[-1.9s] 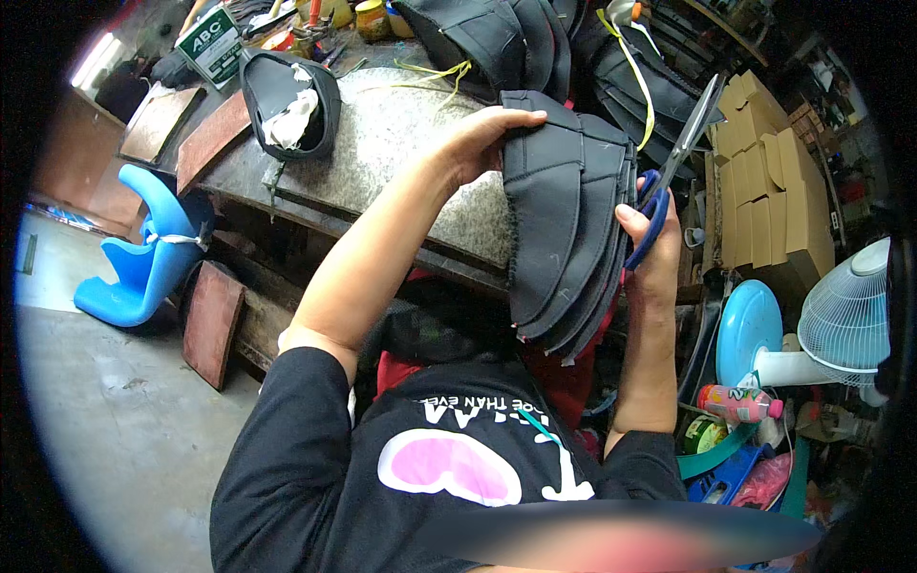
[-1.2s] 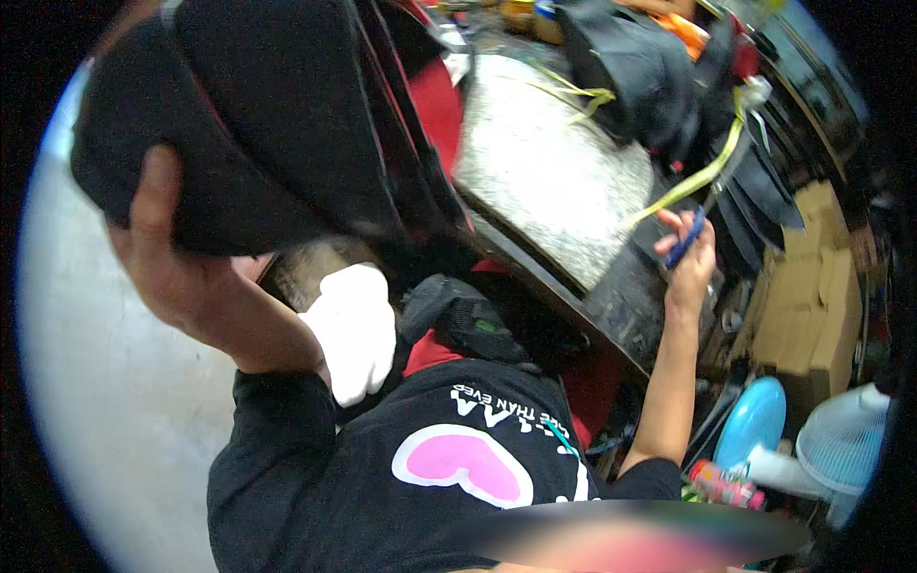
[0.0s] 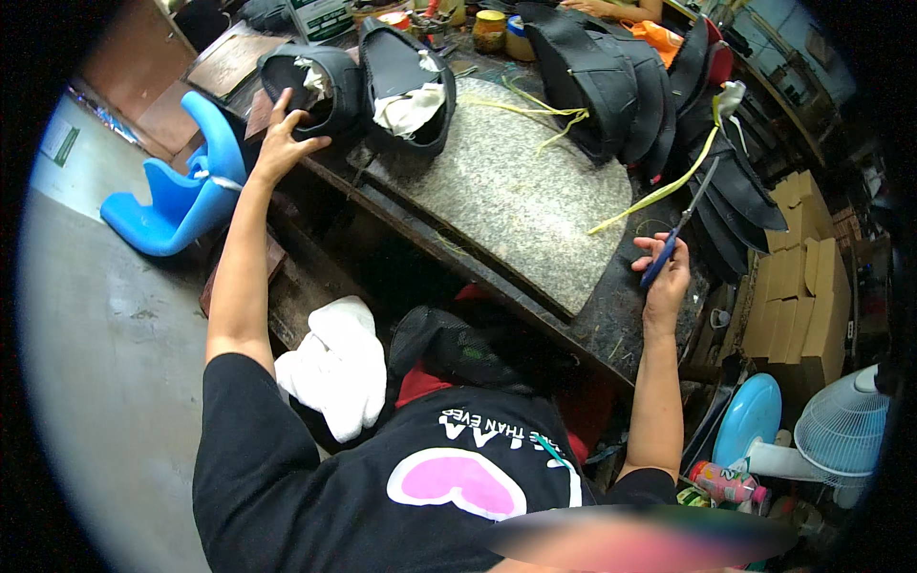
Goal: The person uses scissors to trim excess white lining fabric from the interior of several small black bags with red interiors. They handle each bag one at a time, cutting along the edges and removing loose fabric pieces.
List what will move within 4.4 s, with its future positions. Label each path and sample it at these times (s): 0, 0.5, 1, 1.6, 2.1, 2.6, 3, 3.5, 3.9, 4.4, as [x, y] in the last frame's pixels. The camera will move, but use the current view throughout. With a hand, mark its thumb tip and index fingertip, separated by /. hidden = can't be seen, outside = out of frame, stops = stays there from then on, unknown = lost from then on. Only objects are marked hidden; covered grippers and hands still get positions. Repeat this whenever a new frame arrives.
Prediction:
blue-handled scissors: [676, 233] [680, 232] [677, 233] [675, 231] [677, 228] [682, 231] [682, 230] [673, 234] [703, 244] [698, 241]
stack of black shoe uppers: [587, 86] [587, 86] [594, 71] [591, 65] [601, 69] [374, 8] [361, 35] [361, 30] [364, 42] [364, 42]
black shoe upper with red lining: [645, 115] [645, 115] [645, 115] [645, 115] [645, 115] [645, 115] [645, 115] [645, 115] [645, 115] [624, 83]
black shoe upper with white lining and yellow string: hidden hidden hidden hidden hidden [652, 112] [652, 112] [652, 112] [652, 112] [625, 114]
left hand: [323, 140]/[308, 117] [390, 51]/[349, 38] [617, 130]/[581, 101] [612, 118]/[565, 72] [601, 67]/[567, 44] outside [402, 62]/[375, 23] [375, 53]/[350, 13] [516, 48]/outside [606, 103]/[597, 92]
right hand: [659, 243]/[658, 237] [666, 240]/[659, 235] [663, 238]/[656, 234] [663, 237]/[654, 233] [663, 234]/[657, 232] [672, 238]/[661, 232] [667, 237]/[660, 232] [662, 238]/[651, 232] [688, 245]/[680, 238] [687, 245]/[674, 237]

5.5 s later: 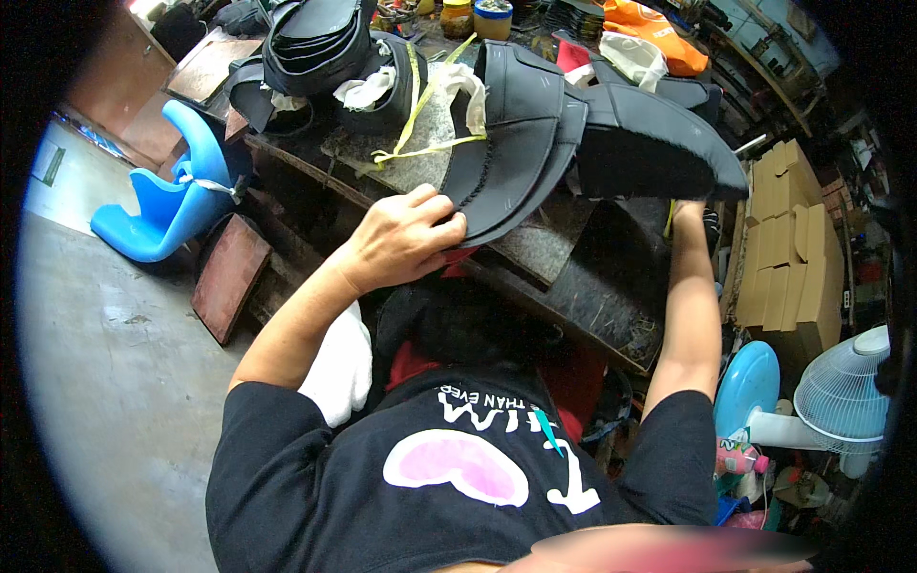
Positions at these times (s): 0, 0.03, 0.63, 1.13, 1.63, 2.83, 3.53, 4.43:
blue-handled scissors: hidden hidden [714, 239] [785, 258] [712, 148] [719, 120] [743, 280] [720, 222]
black shoe upper with red lining: [504, 136] [504, 137] [494, 124] [542, 71] [638, 109] [606, 86] [663, 206] [530, 169]
black shoe upper with white lining and yellow string: [552, 165] [551, 165] [502, 167] [606, 83] hidden hidden [648, 194] [648, 194]
nested black shoe uppers: [656, 143] [656, 151] [617, 224] [666, 241] hidden hidden [657, 110] [657, 110]
left hand: [445, 252]/[460, 226] [445, 255]/[458, 223] [517, 45]/[508, 61] outside unknown
right hand: [702, 163]/[696, 159] [703, 159]/[697, 158] [678, 259]/[684, 241] [730, 268]/[750, 236] [686, 133]/[686, 133] [677, 128]/[697, 124] [704, 283]/[715, 272] [673, 224]/[687, 211]

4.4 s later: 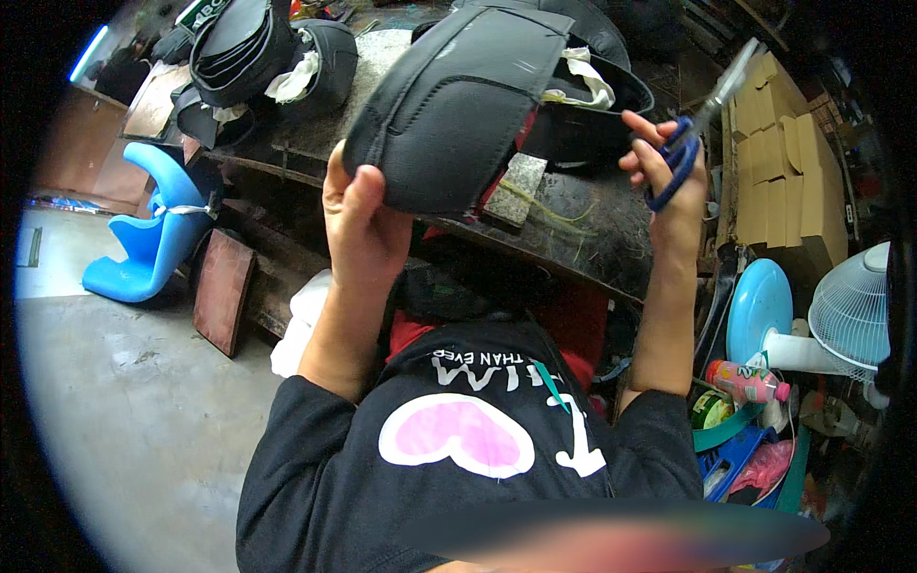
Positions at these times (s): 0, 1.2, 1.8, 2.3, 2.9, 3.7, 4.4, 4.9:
blue-handled scissors: [693, 132] [566, 101] [668, 118] [678, 138] [636, 96] [596, 81] [587, 24] [643, 110]
black shoe upper with red lining: [456, 112] [460, 111] [581, 136] [589, 139] [541, 154] [494, 112] [515, 134] [390, 104]
left hand: [364, 171]/[375, 128] [400, 126]/[409, 111] [504, 231]/[498, 219] [534, 140]/[541, 108] [493, 163]/[484, 155] [397, 105]/[424, 103] [432, 100]/[450, 107] [365, 110]/[390, 91]
right hand: [640, 142]/[654, 126] [521, 130]/[541, 111] [646, 130]/[637, 131] [631, 141]/[643, 138] [587, 104]/[613, 103] [554, 106]/[559, 92] [548, 118]/[533, 90] [599, 135]/[600, 121]

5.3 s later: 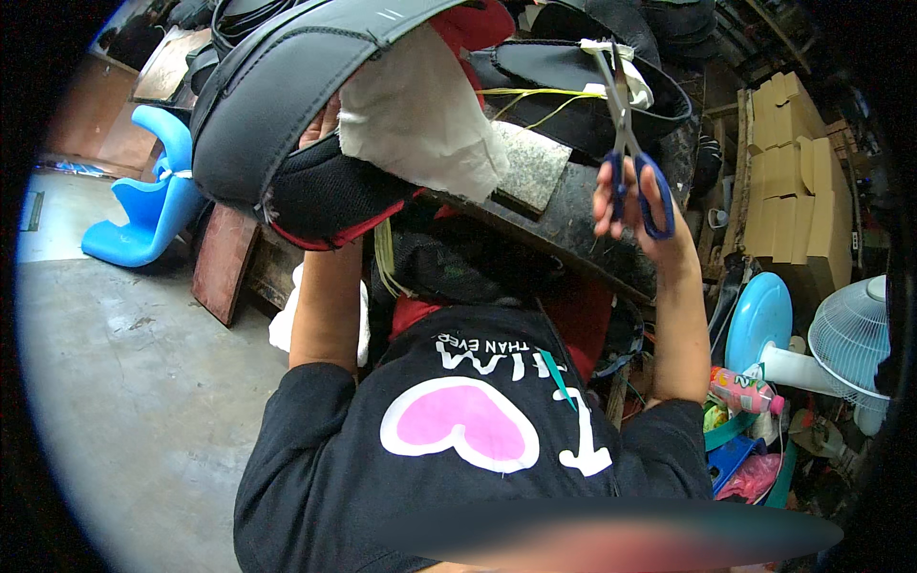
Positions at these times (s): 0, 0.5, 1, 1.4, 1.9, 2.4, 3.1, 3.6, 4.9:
blue-handled scissors: [626, 146] [622, 97] [705, 110] [689, 121] [694, 133] [672, 118] [651, 104] [661, 62] [839, 231]
black shoe upper with red lining: [337, 122] [284, 151] [119, 301] [208, 87] [285, 3] [280, 8] [275, 3] stops
black shoe upper with white lining and yellow string: [573, 93] [552, 95] [645, 84] [595, 95] [591, 98] [552, 94] [470, 76] [426, 58] [419, 61]
nested black shoe uppers: [595, 21] [595, 21] [595, 21] [595, 21] [595, 21] [595, 21] [595, 21] [564, 12] [676, 150]
left hand: [314, 102]/[329, 90] [258, 195]/[262, 169] [118, 329]/[113, 311] [141, 127]/[116, 119] outside outside [518, 172]/[517, 141] [444, 127]/[443, 106] [674, 142]/[659, 51]
right hand: [645, 166]/[602, 177] [616, 124]/[643, 102] [680, 131]/[704, 129] [661, 126]/[677, 128] [660, 132]/[676, 133] [654, 138]/[651, 132] [629, 121]/[632, 121] [634, 79]/[658, 79] [801, 206]/[810, 186]

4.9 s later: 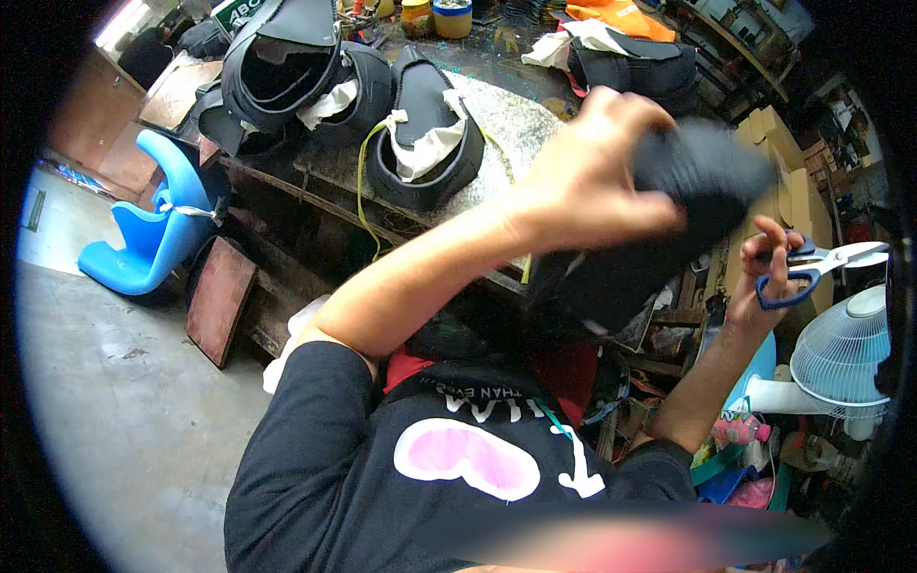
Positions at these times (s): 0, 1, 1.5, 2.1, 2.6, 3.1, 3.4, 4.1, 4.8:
blue-handled scissors: [811, 266] [687, 130] [632, 44] [685, 65] [639, 73] [650, 122] [659, 125] [677, 139] [635, 105]
nested black shoe uppers: [652, 229] [541, 179] [543, 170] [549, 171] [555, 169] [563, 167] stops
black shoe upper with white lining: [602, 64] [602, 64] [602, 64] [602, 64] [602, 64] [602, 64] [588, 68] [558, 28] [559, 126]
black shoe upper with white lining: [656, 74] [656, 74] [656, 74] [647, 75] [650, 73] [647, 75] [647, 75] [652, 84] [606, 64]
left hand: [653, 209]/[642, 123] [541, 231]/[530, 186] [534, 207]/[519, 170] [534, 204]/[520, 169] unknown
right hand: [773, 250]/[782, 229] [681, 144]/[662, 142] [607, 68]/[642, 70] [659, 76]/[673, 77] [608, 79]/[628, 86] [637, 121]/[628, 124] [647, 123]/[636, 126] [652, 125]/[660, 143] [611, 118]/[649, 118]

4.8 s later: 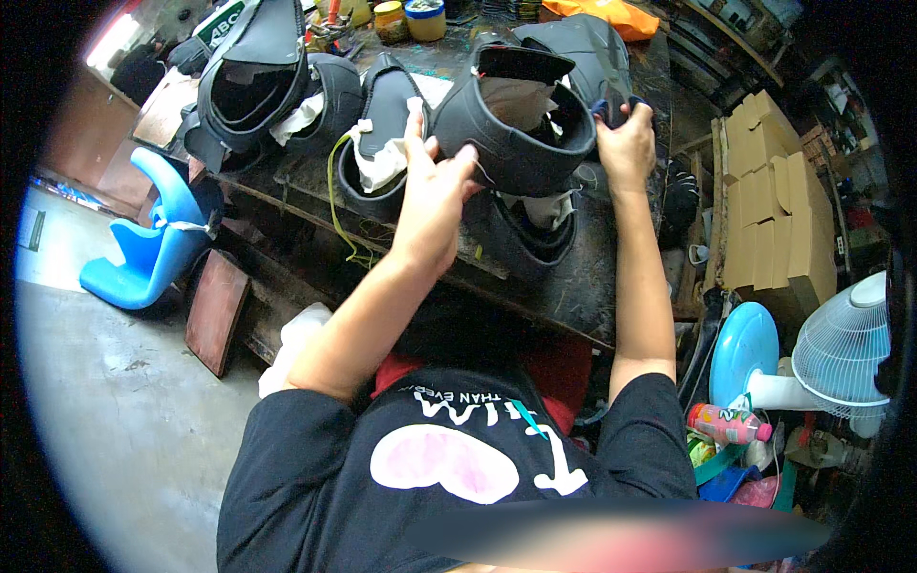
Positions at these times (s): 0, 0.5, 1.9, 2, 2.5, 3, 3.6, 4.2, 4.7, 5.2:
blue-handled scissors: [613, 95] [690, 133] [677, 105] [678, 102] [685, 190] [555, 161] [552, 156] [570, 157] [559, 141] [561, 165]
black shoe upper with white lining and yellow string: [381, 136] [381, 136] [381, 136] [381, 136] [393, 147] [453, 180] [462, 186] [471, 164] [470, 229] [477, 221]
black shoe upper with white lining: [516, 122] [519, 105] [487, 69] stops
black shoe upper with white lining: [580, 54] [646, 88] [633, 81] [633, 79] [609, 79] stops
left hand: [469, 149]/[418, 114] [531, 166]/[500, 97] [521, 132]/[535, 91] [523, 145]/[542, 103] [414, 209]/[390, 184] [447, 151]/[419, 107] [432, 126]/[439, 111] [393, 122]/[409, 129] [501, 209]/[482, 156] [449, 167]/[437, 158]
right hand: [588, 110]/[628, 107] [652, 119]/[661, 128] [659, 122]/[667, 128] [661, 122]/[671, 127] [693, 233]/[629, 198] [513, 189]/[537, 185] [516, 188]/[537, 178] [530, 194]/[546, 187] [515, 183]/[566, 157] [550, 204]/[566, 179]

